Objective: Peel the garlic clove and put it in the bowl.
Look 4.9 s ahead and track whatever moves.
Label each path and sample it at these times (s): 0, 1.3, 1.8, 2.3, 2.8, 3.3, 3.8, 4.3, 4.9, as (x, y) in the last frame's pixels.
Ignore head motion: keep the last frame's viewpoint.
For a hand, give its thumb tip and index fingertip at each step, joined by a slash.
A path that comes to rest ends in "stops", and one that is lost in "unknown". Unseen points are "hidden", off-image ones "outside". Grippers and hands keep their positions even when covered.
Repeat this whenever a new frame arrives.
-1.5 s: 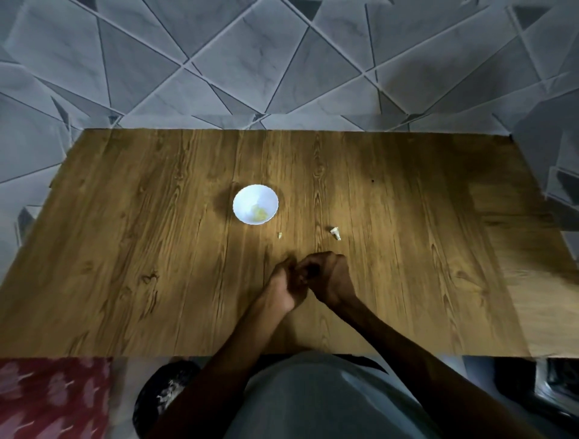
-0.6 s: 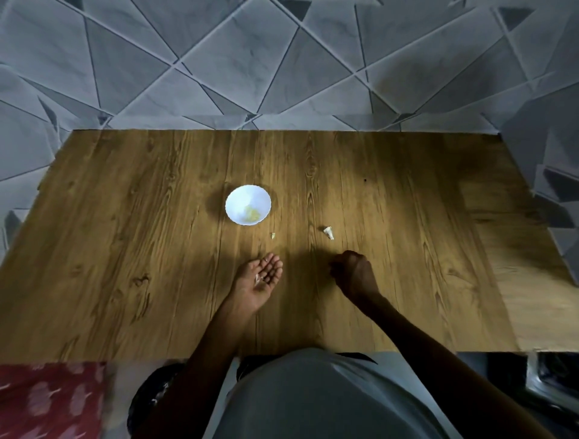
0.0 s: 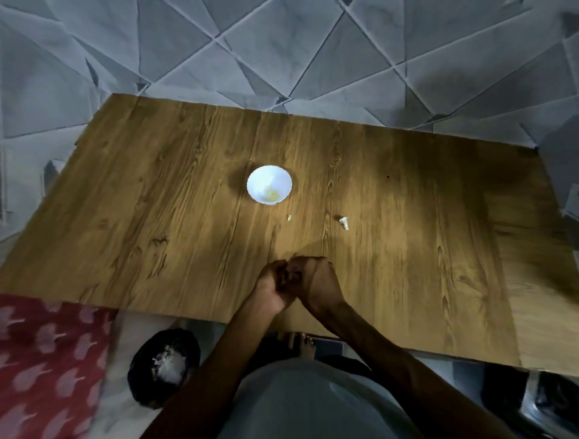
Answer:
left hand: (289, 265)/(298, 260) (128, 391)/(149, 380) (86, 401)/(104, 391) (156, 320)/(158, 320) (312, 233)/(315, 233) (285, 218)/(285, 214) (288, 216)/(288, 210) (264, 184)/(267, 189) (328, 221)/(330, 215)

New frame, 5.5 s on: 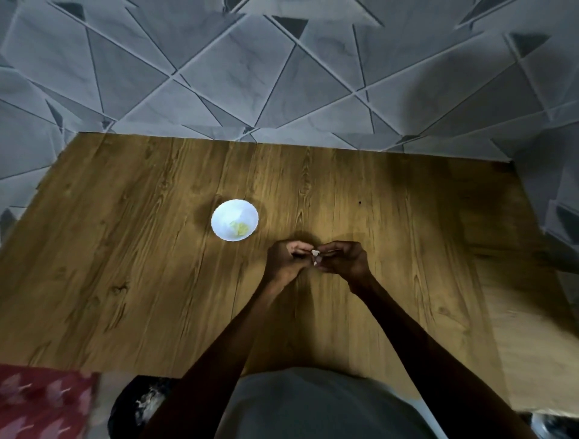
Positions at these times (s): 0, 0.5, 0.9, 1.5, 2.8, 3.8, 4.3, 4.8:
small garlic clove: hidden hidden hidden hidden (307, 259) (303, 285) (302, 288) (302, 279)
left hand: (319, 261)/(315, 251) (316, 256)/(314, 250) (316, 263)/(314, 254) (316, 267)/(313, 256) (303, 261)/(304, 255) (299, 288)/(301, 284) (298, 288)/(300, 285) (293, 282)/(298, 280)
right hand: (316, 260)/(318, 251) (318, 254)/(319, 251) (319, 258)/(320, 256) (321, 263)/(321, 258) (321, 253)/(319, 250) (310, 284)/(309, 288) (314, 284)/(312, 287) (308, 281)/(306, 281)

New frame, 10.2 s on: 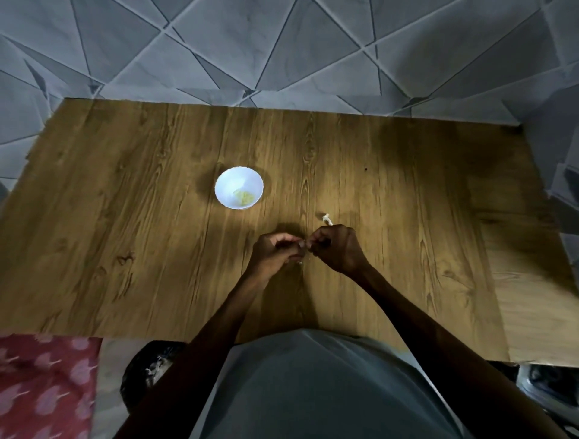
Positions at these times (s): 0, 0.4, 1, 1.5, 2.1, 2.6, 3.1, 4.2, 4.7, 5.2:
small garlic clove: (304, 243) (305, 245) (306, 248) (295, 229) stops
bunch of garlic skins: hidden hidden hidden hidden (310, 267) hidden hidden (290, 255) (259, 258) (278, 267)
left hand: (303, 247)/(303, 241) (297, 253)/(301, 247) (294, 249)/(298, 248) (278, 250)/(291, 236) (286, 247)/(289, 237) (270, 256)/(277, 249) (274, 257)/(279, 250) (287, 242)/(304, 241) (256, 247)/(274, 240) (273, 256)/(286, 253)
right hand: (310, 243)/(309, 243) (315, 247)/(313, 248) (315, 247)/(313, 250) (304, 227)/(301, 230) (329, 246)/(321, 237) (297, 274)/(294, 266) (324, 279)/(306, 268) (312, 241)/(299, 238) (314, 253)/(312, 255) (284, 265)/(278, 269)

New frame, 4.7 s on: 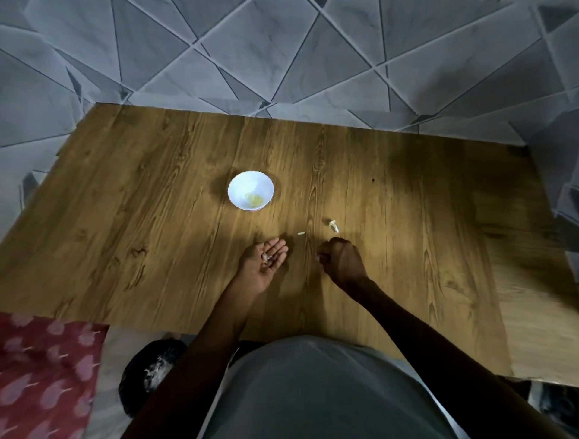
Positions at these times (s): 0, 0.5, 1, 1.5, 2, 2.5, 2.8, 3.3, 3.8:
bunch of garlic skins: (265, 258) (283, 268) (204, 301) hidden hidden hidden hidden hidden hidden
left hand: (263, 247)/(280, 242) (280, 256)/(292, 253) (192, 298)/(206, 287) (95, 409)/(104, 396) (123, 397)/(136, 384) (73, 411)/(77, 406) (32, 393)/(40, 378) (234, 266)/(240, 260) (297, 233)/(301, 226)
right hand: (319, 256)/(317, 259) (290, 264)/(283, 268) (215, 292)/(191, 289) (64, 435)/(58, 428) unknown

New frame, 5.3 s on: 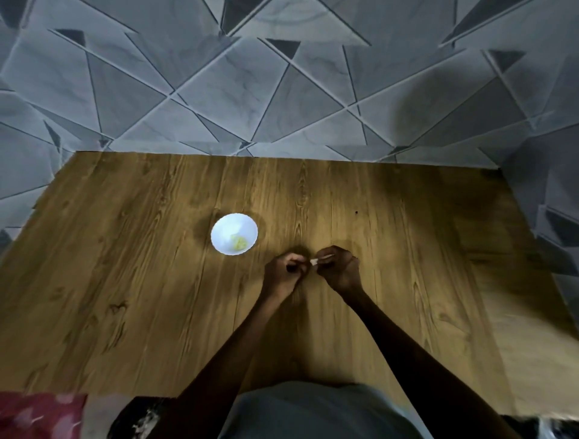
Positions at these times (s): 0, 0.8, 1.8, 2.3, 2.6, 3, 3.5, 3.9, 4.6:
small garlic clove: hidden hidden (310, 276) (318, 294) (318, 293) (317, 293) (316, 292) (322, 280) (321, 285)
left hand: (305, 268)/(307, 262) (312, 267)/(316, 259) (308, 279)/(307, 273) (316, 299)/(317, 293) (301, 306)/(303, 292) (303, 303)/(304, 292) (311, 295)/(313, 290) (316, 285)/(317, 283) (321, 286)/(320, 290)
right hand: (315, 263)/(318, 259) (317, 268)/(319, 261) (327, 265)/(324, 262) (320, 294)/(323, 293) (321, 296)/(323, 295) (320, 295)/(323, 294) (322, 287)/(321, 292) (324, 280)/(322, 283) (324, 285)/(322, 286)

